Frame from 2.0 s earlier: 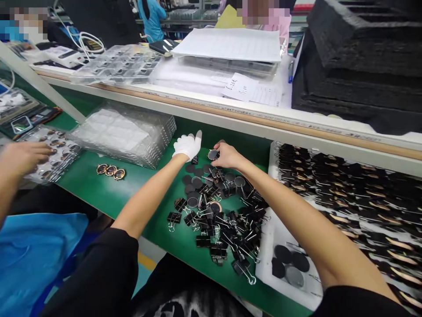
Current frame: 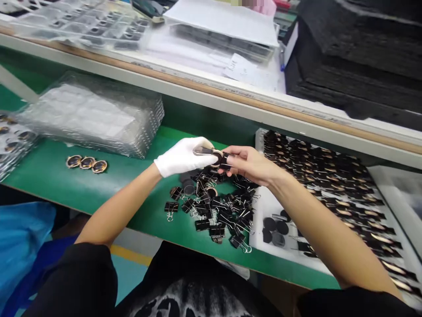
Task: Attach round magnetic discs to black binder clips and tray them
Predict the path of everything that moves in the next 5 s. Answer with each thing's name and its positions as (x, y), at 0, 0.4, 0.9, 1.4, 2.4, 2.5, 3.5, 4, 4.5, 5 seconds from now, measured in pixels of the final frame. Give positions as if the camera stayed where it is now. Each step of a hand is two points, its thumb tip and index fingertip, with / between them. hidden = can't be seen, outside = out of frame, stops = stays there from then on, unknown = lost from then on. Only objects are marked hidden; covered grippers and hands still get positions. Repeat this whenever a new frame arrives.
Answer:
gold watch case with dark disc: (218, 158) (255, 187) (293, 200) (283, 175) (283, 182) (283, 182) (283, 182) hidden hidden hidden
black binder clip: (207, 153) (243, 183) (281, 193) (275, 173) hidden hidden hidden hidden hidden hidden
round gold watch case: (100, 166) (100, 166) (100, 166) (100, 166) (100, 166) (100, 166) (164, 177) (260, 184) (259, 180) (261, 180)
dark round disc: hidden hidden hidden hidden (285, 219) (284, 219) hidden (273, 179) (268, 189) (265, 181)
left hand: (219, 160)/(214, 155) (255, 195)/(246, 193) (292, 203)/(282, 195) (281, 179)/(273, 175) (205, 144)/(201, 141) (196, 144)/(192, 141) (158, 177)/(155, 181) (265, 174)/(251, 179) (250, 188)/(251, 194) (263, 187)/(246, 184)
right hand: (219, 157)/(217, 160) (259, 202)/(256, 191) (299, 211)/(290, 200) (356, 191)/(346, 187) (287, 215)/(277, 216) unknown

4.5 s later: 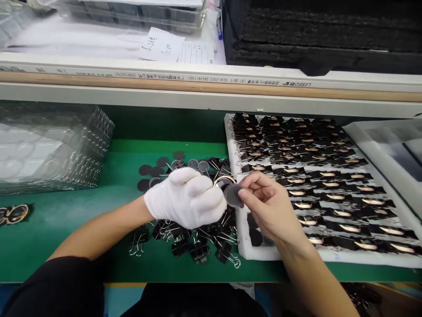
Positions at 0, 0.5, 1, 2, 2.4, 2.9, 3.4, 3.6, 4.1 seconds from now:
round gold watch case: (224, 183) (228, 183) (243, 180) (234, 195) (235, 199) (249, 178) (248, 179) (274, 171) (249, 186)
dark round disc: (233, 195) (229, 184) (243, 181) (235, 197) (236, 200) (249, 178) (248, 178) (276, 170) (250, 185)
black binder clip: hidden hidden hidden (225, 182) (224, 184) (234, 191) (236, 187) (262, 182) (251, 201)
black binder clip: hidden hidden hidden hidden hidden hidden hidden (196, 180) (211, 175)
left hand: (212, 198)/(217, 204) (228, 192)/(211, 191) (185, 171)/(164, 170) (219, 197)/(193, 193) (217, 195)/(189, 194) (227, 200)/(200, 207) (225, 192)/(204, 200) (203, 160)/(185, 170) (205, 165)/(188, 176)
right hand: (236, 189)/(240, 187) (231, 184)/(231, 182) (242, 176)/(240, 179) (234, 196)/(235, 186) (239, 197)/(237, 188) (249, 177)/(245, 175) (250, 176)/(246, 174) (272, 159)/(265, 170) (244, 184)/(235, 181)

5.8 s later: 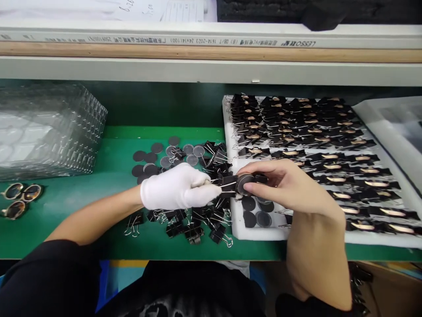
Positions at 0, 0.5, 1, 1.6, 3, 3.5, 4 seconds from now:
round gold watch case: (245, 183) (241, 177) (250, 170) (254, 157) (257, 165) (257, 165) hidden
round gold watch case: (32, 192) (32, 192) (32, 192) (32, 192) (30, 203) (104, 182) (117, 171)
round gold watch case: (14, 191) (14, 191) (14, 191) (14, 191) hidden (97, 197) hidden
round gold watch case: (15, 210) (15, 210) (15, 210) (15, 210) hidden hidden (112, 199)
dark round disc: (246, 184) (244, 181) (257, 173) (258, 160) hidden hidden hidden
dark round disc: hidden hidden hidden hidden (263, 200) (257, 193) (248, 180)
black binder clip: (260, 179) (261, 178) (271, 170) (271, 159) hidden hidden hidden
black binder clip: (228, 185) (228, 182) (243, 169) (250, 158) hidden hidden hidden
left hand: (216, 191)/(189, 196) (223, 176)/(210, 192) (245, 171)/(230, 179) (251, 165)/(238, 163) (13, 196)/(23, 191) (119, 188)/(101, 174) (124, 173)/(113, 156)
right hand: (240, 185)/(235, 179) (244, 183)/(238, 175) (268, 176)/(261, 154) (356, 140)/(349, 136) unknown

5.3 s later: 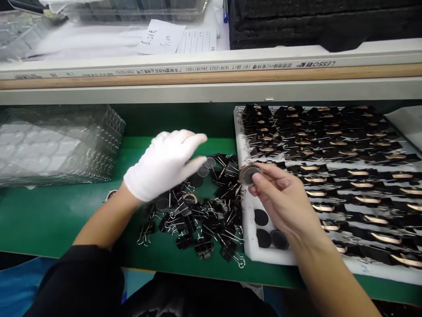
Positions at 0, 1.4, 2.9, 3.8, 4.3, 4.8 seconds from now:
round gold watch case: (250, 173) (246, 193) (267, 179) (292, 176) (253, 187) (253, 192)
dark round disc: (251, 175) (243, 196) (266, 179) (293, 175) (250, 187) (250, 191)
black binder clip: hidden (229, 183) (235, 189) (274, 183) (245, 201) (254, 199)
black binder clip: hidden hidden hidden hidden (221, 170) (232, 183)
left hand: (205, 162)/(203, 147) (222, 205)/(197, 193) (226, 199)/(201, 202) (200, 157)/(179, 169) (212, 166)/(191, 177) (220, 199)/(198, 194)
right hand: (248, 175)/(246, 168) (241, 193)/(240, 186) (263, 175)/(259, 171) (286, 165)/(280, 173) (246, 186)/(236, 178) (245, 194)/(234, 181)

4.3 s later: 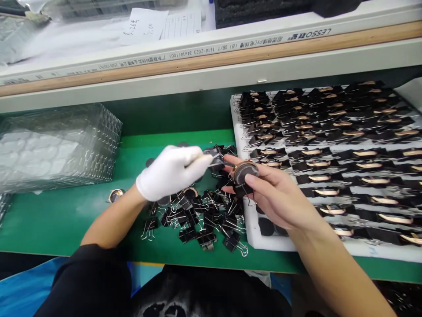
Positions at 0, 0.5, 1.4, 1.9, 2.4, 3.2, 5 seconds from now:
round gold watch case: (245, 173) (246, 177) (249, 177) (240, 200) (238, 181) (269, 171) (275, 180)
dark round disc: (246, 174) (247, 179) (251, 178) (243, 203) (239, 187) (270, 174) hidden
black binder clip: (242, 189) (251, 186) (267, 181) (256, 198) (258, 186) (284, 170) hidden
black binder clip: (216, 160) (229, 173) (224, 183) (226, 210) (222, 183) (258, 172) hidden
left hand: (207, 156)/(186, 169) (218, 190)/(195, 186) (215, 195)/(189, 200) (215, 219)/(188, 217) (225, 178)/(216, 189) (263, 181)/(247, 170) (140, 206)/(136, 193)
right hand: (242, 174)/(232, 167) (242, 182)/(230, 170) (249, 181)/(244, 173) (239, 208)/(231, 202) (242, 198)/(247, 164) (336, 217)/(345, 210) unknown

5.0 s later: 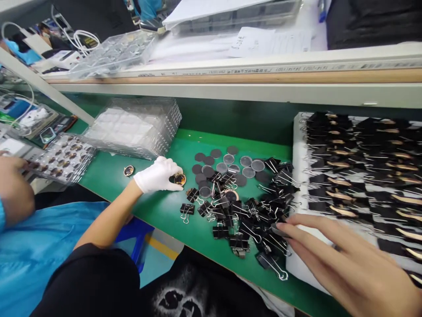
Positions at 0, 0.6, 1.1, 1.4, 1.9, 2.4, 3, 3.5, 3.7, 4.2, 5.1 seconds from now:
round gold watch case: (179, 180) (270, 186) (280, 173) (248, 177) (254, 181) (267, 183) (311, 181) (321, 184) (341, 193) (301, 193) (305, 201)
dark round disc: hidden (290, 181) (306, 172) (324, 172) (298, 179) (275, 184) (310, 182) (321, 184) (343, 192) (299, 192) (300, 203)
black binder clip: hidden hidden hidden hidden hidden hidden hidden (262, 187) (271, 174) (295, 176) (290, 187)
left hand: (182, 187)/(180, 175) (277, 198)/(272, 182) (290, 170)/(277, 169) (261, 164)/(255, 163) (252, 188)/(250, 174) (270, 188)/(267, 174) (262, 210)/(255, 192) (255, 192)/(243, 188) (277, 164)/(263, 168) (289, 167)/(269, 182) (280, 198)/(247, 187)

